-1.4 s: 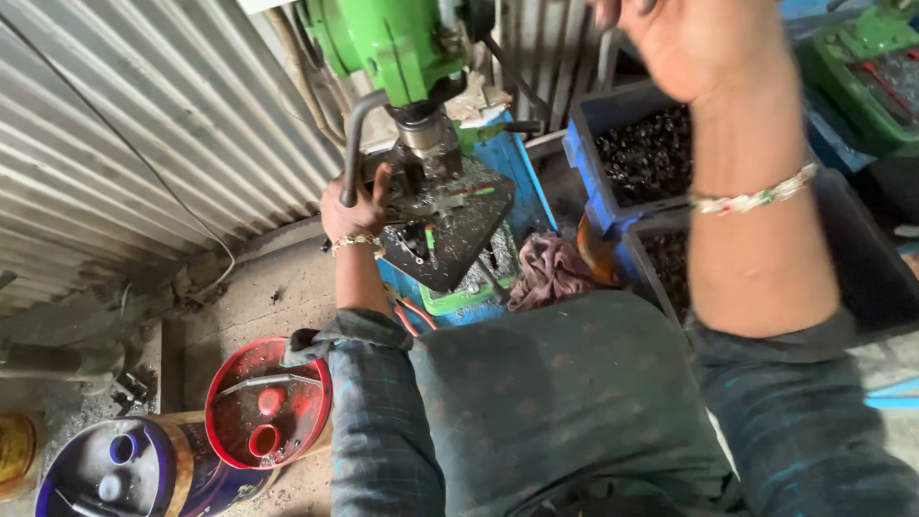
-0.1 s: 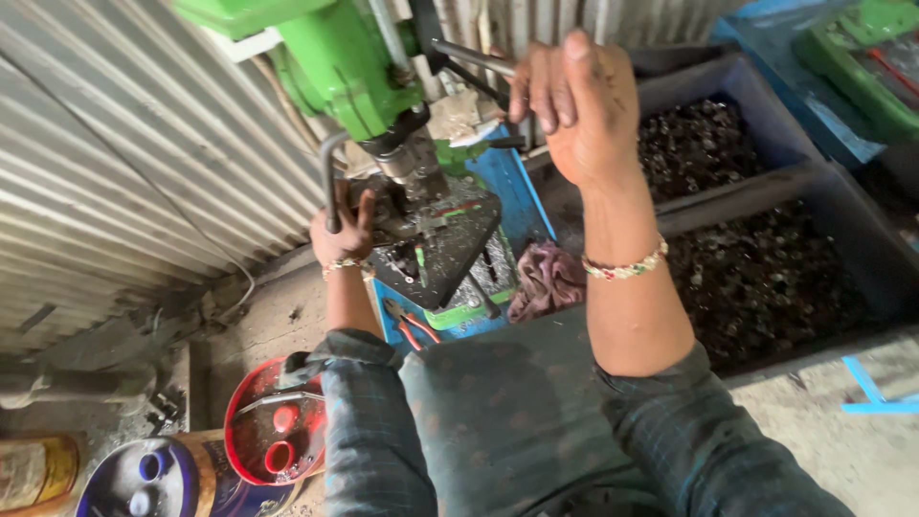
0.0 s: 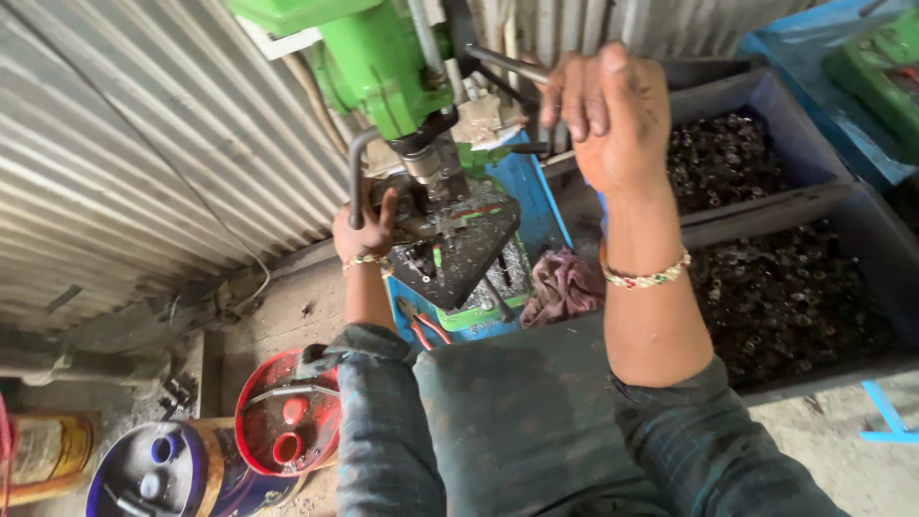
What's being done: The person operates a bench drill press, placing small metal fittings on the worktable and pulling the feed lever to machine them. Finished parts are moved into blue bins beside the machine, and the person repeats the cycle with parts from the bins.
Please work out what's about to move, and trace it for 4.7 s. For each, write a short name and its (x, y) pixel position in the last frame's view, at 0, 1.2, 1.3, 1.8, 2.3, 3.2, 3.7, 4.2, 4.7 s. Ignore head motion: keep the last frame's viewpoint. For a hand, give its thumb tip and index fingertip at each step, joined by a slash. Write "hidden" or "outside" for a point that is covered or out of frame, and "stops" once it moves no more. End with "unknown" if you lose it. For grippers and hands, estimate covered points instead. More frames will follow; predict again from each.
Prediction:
drill press feed lever: (510, 65) (516, 66) (515, 65) outside hidden hidden hidden hidden hidden
small dark metal fitting: (442, 213) (442, 213) (442, 213) (442, 213) (458, 201) hidden hidden hidden hidden
small dark metal fitting: (424, 269) (424, 269) (424, 269) (424, 269) (424, 269) (424, 269) (431, 259) (461, 218) (461, 202)
left hand: (394, 190)/(375, 186) (401, 184)/(377, 198) (401, 183)/(377, 200) (389, 189)/(346, 181) (396, 206)/(348, 219) (398, 208)/(349, 221) (399, 207)/(353, 221) (405, 209)/(357, 219) (407, 208)/(353, 216)
right hand: (625, 56)/(606, 128) (631, 72)/(614, 146) (630, 75)/(614, 149) (557, 160)/(551, 133) (448, 200)/(450, 186) (571, 174)/(582, 153) (422, 273)/(425, 242) (452, 220)/(450, 192) (446, 204)/(465, 176)

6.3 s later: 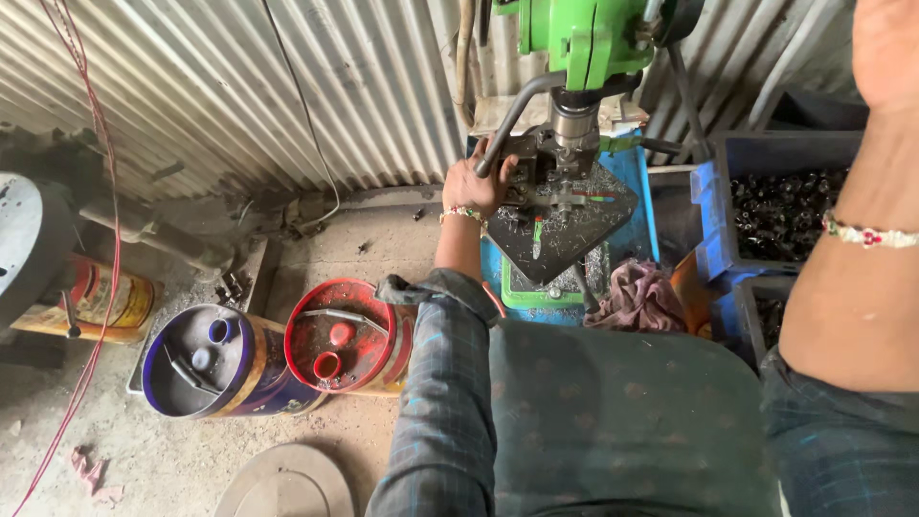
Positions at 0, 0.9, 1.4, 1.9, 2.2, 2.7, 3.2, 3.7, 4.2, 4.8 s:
drill press feed lever: hidden (747, 32) (745, 35) (745, 38) (745, 40) (738, 48) (726, 67) hidden hidden hidden
left hand: (515, 155)/(489, 132) (514, 155)/(502, 127) (514, 155)/(501, 126) (516, 153)/(503, 126) (516, 154)/(503, 125) (515, 156)/(502, 128) (514, 152)/(498, 129) (506, 172)/(449, 165) (509, 166)/(455, 161) (511, 165)/(456, 161)

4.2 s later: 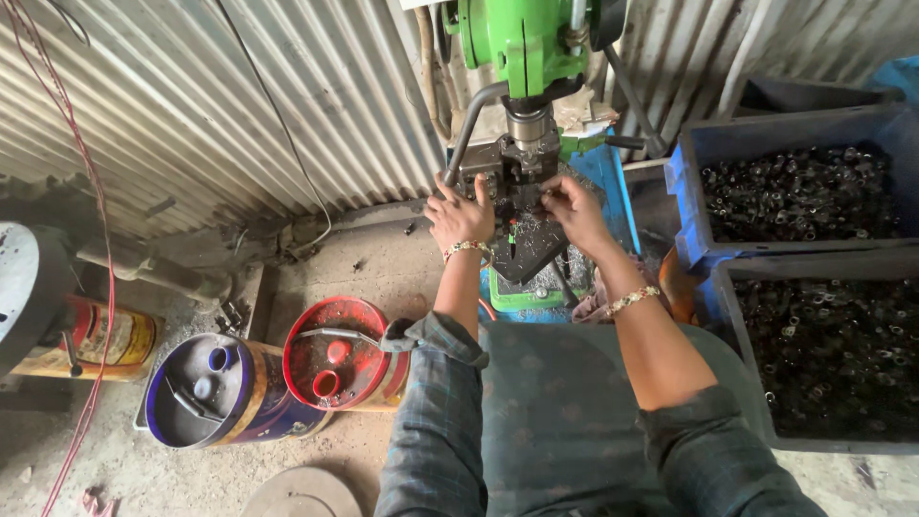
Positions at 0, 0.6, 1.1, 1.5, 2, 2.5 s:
small dark metal fitting: hidden hidden (514, 229) (521, 219) (555, 204) (536, 203)
right hand: (534, 194)/(532, 181) (648, 184)/(672, 156) (504, 233)/(502, 203) (510, 235)/(516, 207) (539, 205)/(544, 186) (536, 177)/(536, 172)

